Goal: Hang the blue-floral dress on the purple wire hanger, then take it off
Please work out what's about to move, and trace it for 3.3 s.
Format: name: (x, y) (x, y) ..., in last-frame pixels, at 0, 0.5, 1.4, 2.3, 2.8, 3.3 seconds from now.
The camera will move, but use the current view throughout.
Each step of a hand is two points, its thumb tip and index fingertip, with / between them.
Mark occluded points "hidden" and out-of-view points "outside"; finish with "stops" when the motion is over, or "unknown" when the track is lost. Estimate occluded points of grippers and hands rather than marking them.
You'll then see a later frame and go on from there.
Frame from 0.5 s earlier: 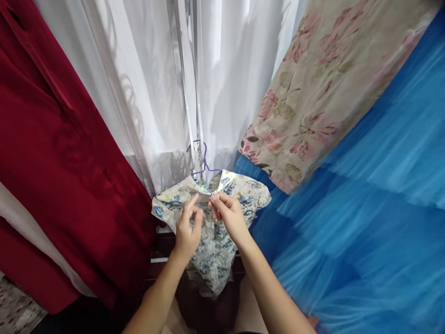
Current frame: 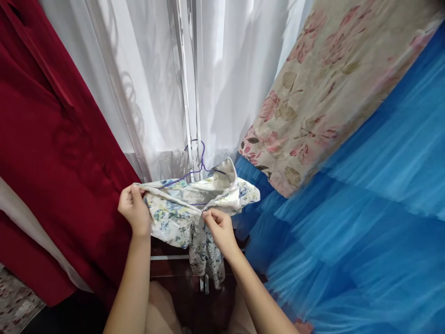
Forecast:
white dress with blue flowers: (198, 213) (223, 237) (209, 272) (204, 228) (214, 236) (202, 242)
purple wire hanger: (202, 173) (202, 173) (202, 173) (207, 175) (186, 176) (186, 176)
left hand: (140, 187)/(143, 189) (203, 217)/(203, 219) (166, 254)/(167, 260) (176, 183)/(181, 183) (173, 184)/(172, 190) (148, 193)/(152, 192)
right hand: (203, 213)/(207, 225) (248, 231)/(249, 238) (232, 224)/(228, 229) (247, 197)/(250, 180) unknown

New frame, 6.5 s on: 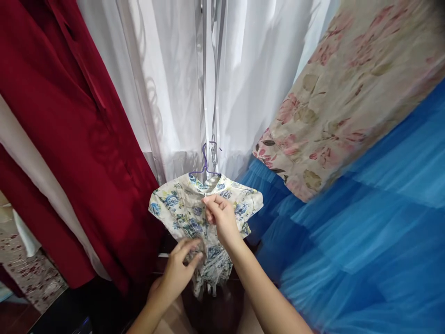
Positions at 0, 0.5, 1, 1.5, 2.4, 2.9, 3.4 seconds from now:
white dress with blue flowers: (203, 225) (203, 216) (216, 233) (255, 271) (224, 230) (216, 231) (221, 234)
left hand: (198, 251)/(202, 242) (176, 184)/(178, 184) (188, 220)/(190, 222) (239, 286)/(238, 274) (169, 232)/(167, 229) (177, 174)/(176, 167) (187, 180)/(187, 175)
right hand: (205, 196)/(205, 203) (207, 207)/(209, 213) (214, 250)/(215, 246) (257, 256)/(256, 265) (235, 186)/(230, 187) (231, 185)/(227, 189) (272, 195)/(260, 193)

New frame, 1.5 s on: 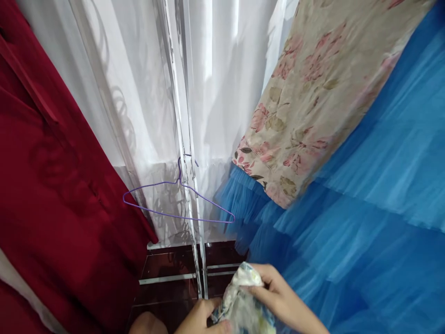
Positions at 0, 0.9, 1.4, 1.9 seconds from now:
white dress with blue flowers: (243, 302) (206, 256) (197, 259) (202, 264)
left hand: (228, 324)/(227, 305) (143, 268)/(140, 264) (150, 194)/(150, 186) (160, 202)/(161, 196)
right hand: (243, 285)/(244, 297) (214, 204)/(209, 204) (210, 202)/(207, 207) (252, 209)/(242, 207)

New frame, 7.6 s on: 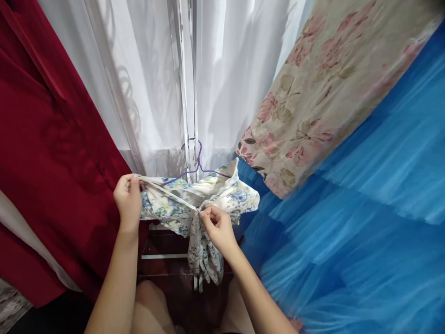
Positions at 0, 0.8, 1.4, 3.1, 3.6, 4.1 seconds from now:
white dress with blue flowers: (198, 212) (224, 245) (212, 278) (199, 238) (219, 232) (207, 232)
purple wire hanger: (199, 173) (199, 173) (199, 173) (204, 181) (200, 175) (200, 175)
left hand: (138, 176)/(139, 178) (220, 231)/(222, 233) (168, 269)/(156, 279) (171, 190)/(174, 189) (162, 185)/(161, 190) (157, 196)/(158, 189)
right hand: (200, 212)/(205, 222) (210, 258)/(208, 264) (238, 230)/(232, 234) (249, 206)/(254, 180) unknown

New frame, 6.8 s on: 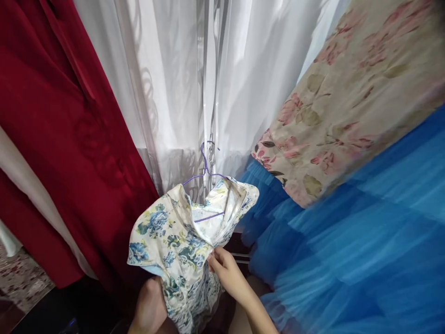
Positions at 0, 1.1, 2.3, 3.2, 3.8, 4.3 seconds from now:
white dress with blue flowers: (189, 250) (200, 244) (216, 257) (237, 300) (207, 238) (208, 225)
left hand: (171, 267)/(179, 253) (198, 280)/(201, 281) (186, 241)/(184, 243) (201, 280)/(193, 285) (157, 217)/(156, 222) (167, 175)/(168, 166)
right hand: (207, 253)/(211, 265) (202, 194)/(203, 203) (222, 255)/(227, 266) (277, 248)/(282, 250) (232, 195)/(225, 185) (230, 188)/(228, 193)

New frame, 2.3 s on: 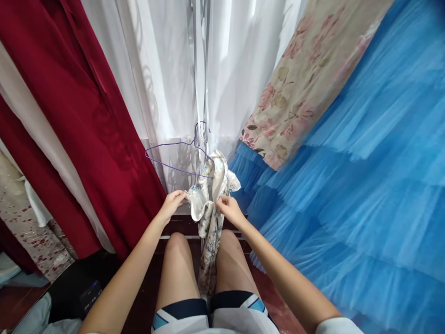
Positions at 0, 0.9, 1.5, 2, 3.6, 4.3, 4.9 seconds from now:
white dress with blue flowers: (211, 204) (227, 227) (205, 196) (205, 187) (201, 196) (200, 194) (213, 197)
purple wire hanger: (186, 155) (186, 155) (186, 155) (186, 155) (224, 141) (209, 152) (209, 152)
left hand: (189, 193)/(187, 197) (202, 219)/(196, 225) (164, 184)/(163, 190) (170, 150)/(171, 144) (180, 175)/(188, 174) (189, 221)/(188, 216) (207, 224)/(208, 221)
right hand: (216, 204)/(220, 210) (254, 192)/(258, 193) (222, 162)/(217, 157) (220, 157)/(219, 162) (238, 173)/(244, 158) (220, 209)/(219, 210) (208, 216)/(211, 227)

